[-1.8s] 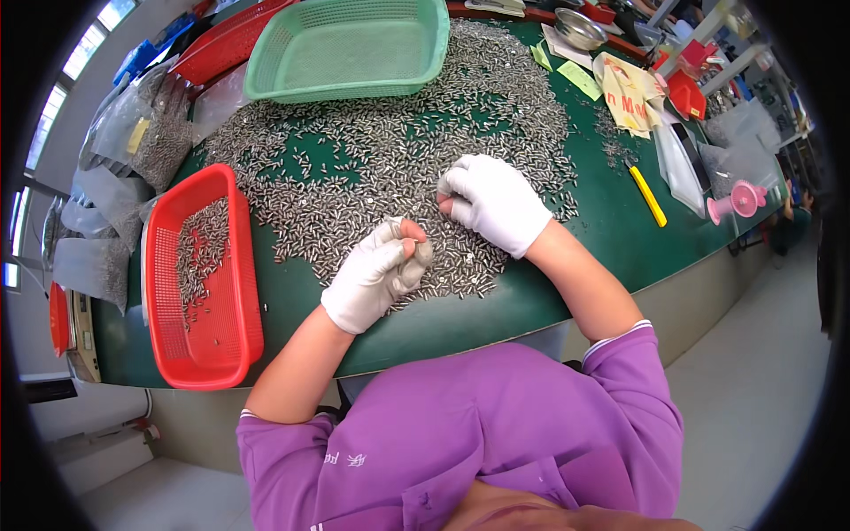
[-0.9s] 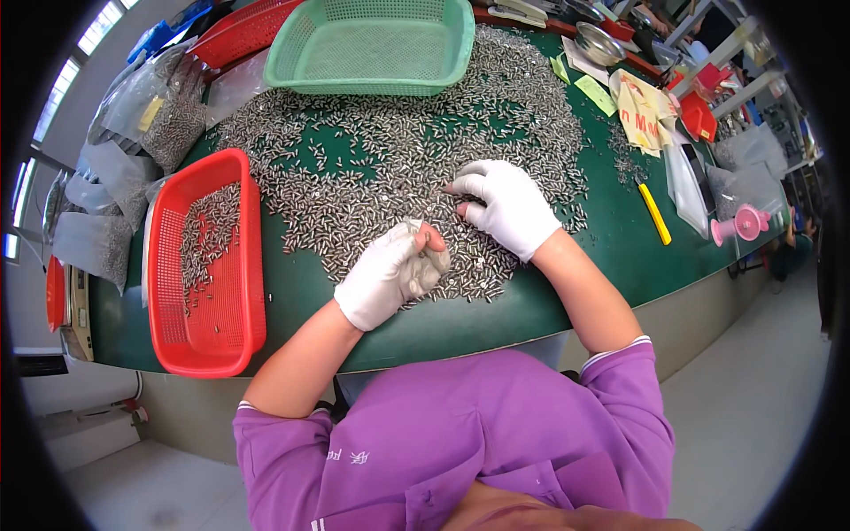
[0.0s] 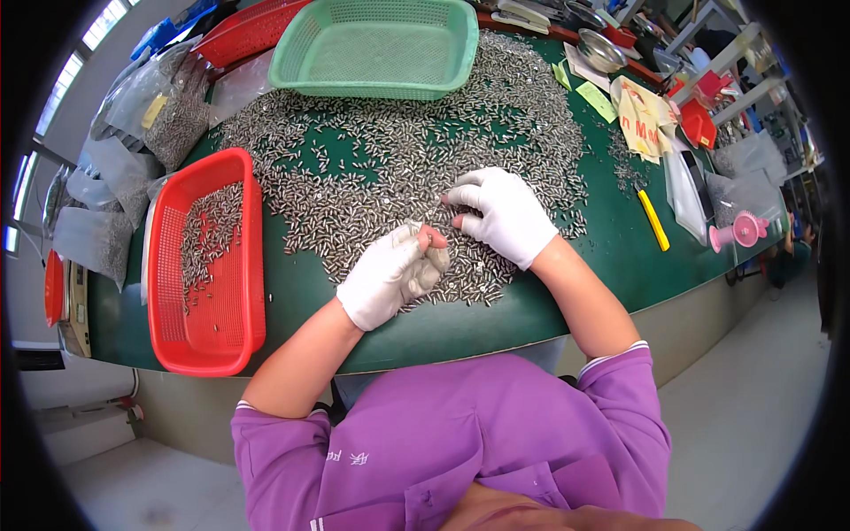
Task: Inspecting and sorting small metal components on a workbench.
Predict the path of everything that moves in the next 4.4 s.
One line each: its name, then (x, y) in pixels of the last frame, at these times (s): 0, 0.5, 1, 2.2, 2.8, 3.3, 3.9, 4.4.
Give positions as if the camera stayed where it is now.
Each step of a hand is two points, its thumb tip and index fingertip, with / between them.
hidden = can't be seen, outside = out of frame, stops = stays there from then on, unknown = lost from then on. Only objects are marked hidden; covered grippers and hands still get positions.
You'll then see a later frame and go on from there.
right hand: (456, 217)/(451, 199) (470, 207)/(469, 193) (460, 216)/(459, 207) (445, 245)/(442, 230) (454, 223)/(456, 216) (455, 220)/(457, 213) (443, 241)/(442, 224) (452, 224)/(452, 214)

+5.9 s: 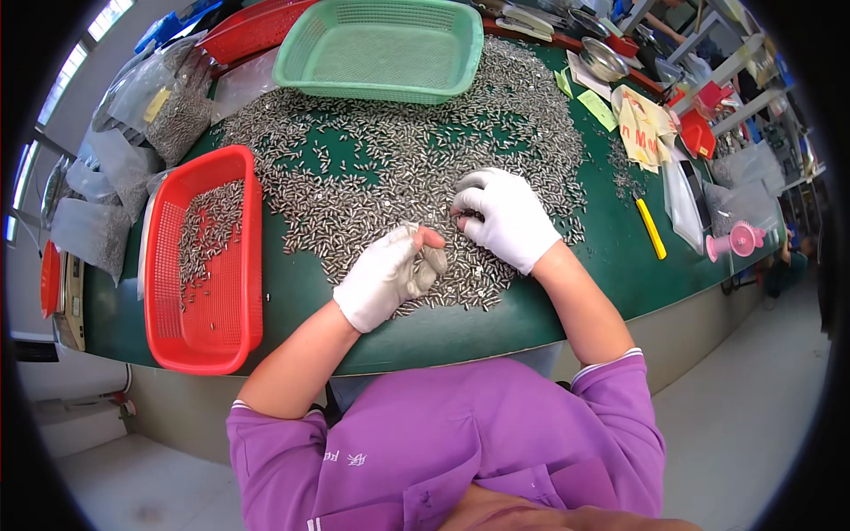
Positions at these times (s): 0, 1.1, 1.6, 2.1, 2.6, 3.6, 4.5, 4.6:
left hand: (419, 231)/(437, 242) (425, 234)/(433, 245) (435, 244)/(441, 244) (422, 233)/(435, 245) (433, 247)/(435, 239) (426, 236)/(431, 243) (434, 242)/(437, 245) (427, 236)/(433, 244)
right hand: (462, 220)/(461, 211) (468, 220)/(469, 208) (443, 250)/(441, 234) (463, 222)/(466, 213) (440, 236)/(435, 231) (458, 222)/(455, 208) (447, 238)/(445, 224) (456, 228)/(456, 215)

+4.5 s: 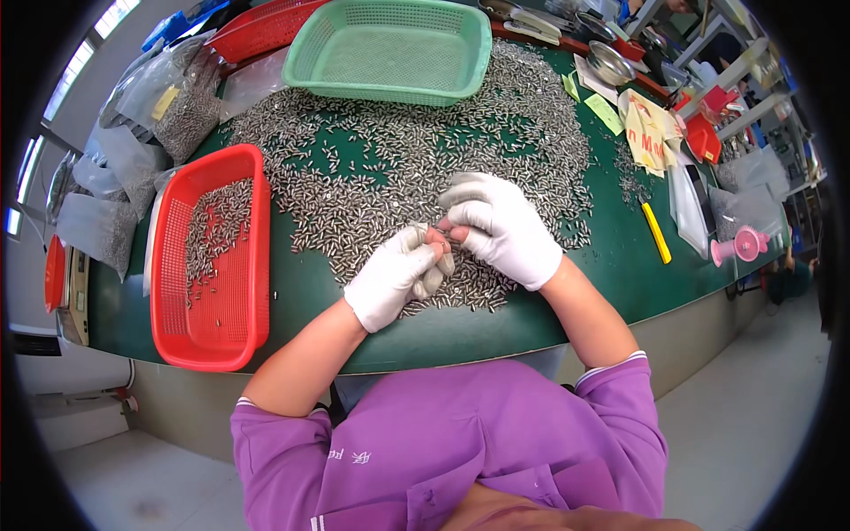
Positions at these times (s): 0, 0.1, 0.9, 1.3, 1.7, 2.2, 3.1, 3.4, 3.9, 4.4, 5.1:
handful of small metal pins: (437, 248) (433, 252) (440, 247) (440, 247) (419, 246) (433, 249) stops
left hand: (444, 242)/(447, 246) (438, 237)/(443, 245) (445, 247)/(448, 244) (444, 244)/(447, 243) (417, 224)/(428, 235) (432, 238)/(440, 240) (433, 235)/(445, 240) (441, 242)/(444, 244) (445, 244)/(446, 245) (432, 232)/(442, 239) (433, 233)/(442, 241)

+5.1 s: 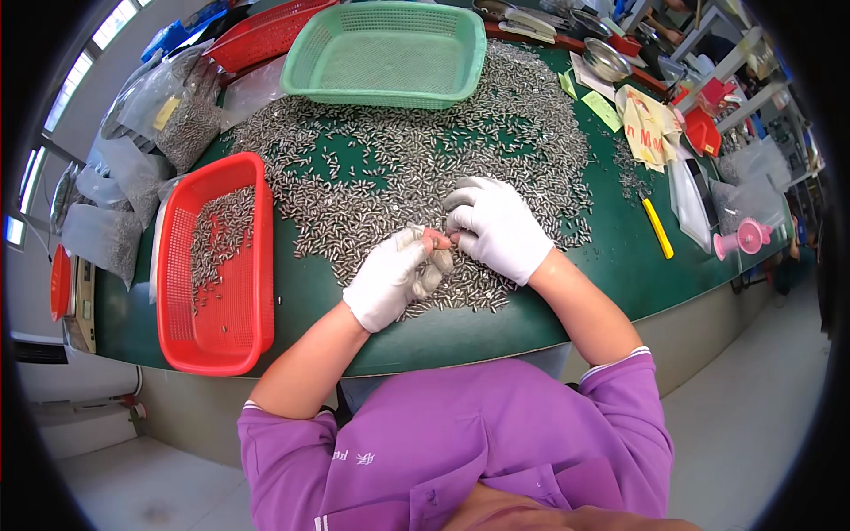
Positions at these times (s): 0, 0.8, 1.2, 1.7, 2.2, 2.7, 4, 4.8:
right hand: (458, 235)/(458, 227) (462, 220)/(465, 211) (445, 247)/(444, 231) (455, 223)/(458, 214) (461, 228)/(459, 215) (455, 223)/(449, 207) (457, 223)/(458, 211) (469, 212)/(469, 194)

